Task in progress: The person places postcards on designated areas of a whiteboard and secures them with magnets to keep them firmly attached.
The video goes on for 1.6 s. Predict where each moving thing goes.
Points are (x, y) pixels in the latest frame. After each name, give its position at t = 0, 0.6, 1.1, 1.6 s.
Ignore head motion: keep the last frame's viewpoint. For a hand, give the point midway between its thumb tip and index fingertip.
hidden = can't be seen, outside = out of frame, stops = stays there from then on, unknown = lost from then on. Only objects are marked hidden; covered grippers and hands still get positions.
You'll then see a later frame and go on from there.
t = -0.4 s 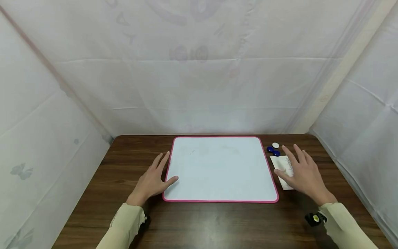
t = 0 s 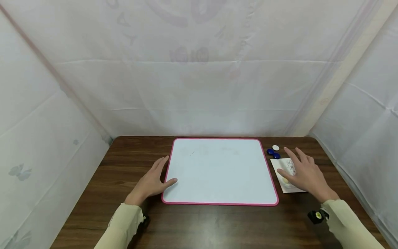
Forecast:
left hand: (167, 169) (166, 176) (165, 180) (165, 181)
right hand: (278, 160) (280, 161) (282, 168) (283, 172)

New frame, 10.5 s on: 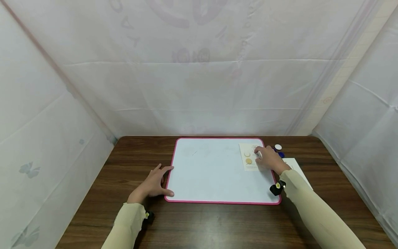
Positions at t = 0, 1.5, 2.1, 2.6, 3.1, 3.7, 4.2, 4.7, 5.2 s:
right hand: (251, 157) (270, 150) (276, 154) stops

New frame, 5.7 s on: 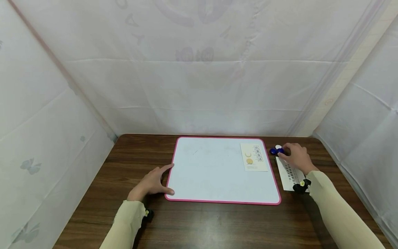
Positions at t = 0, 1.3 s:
round blue magnet: (280, 151) (264, 143)
right hand: (277, 152) (259, 145)

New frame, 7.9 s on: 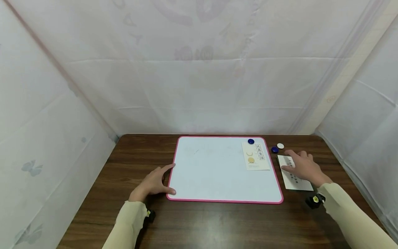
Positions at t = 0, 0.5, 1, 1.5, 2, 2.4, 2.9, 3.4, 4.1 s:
right hand: (280, 161) (285, 166) (286, 168) (287, 168) (287, 169) (287, 169) (287, 167) (290, 165) (293, 159)

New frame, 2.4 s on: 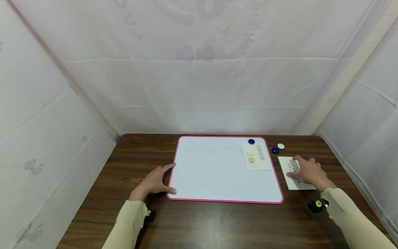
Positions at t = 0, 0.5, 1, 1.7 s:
right hand: (287, 169) (287, 167) (290, 165) (293, 159)

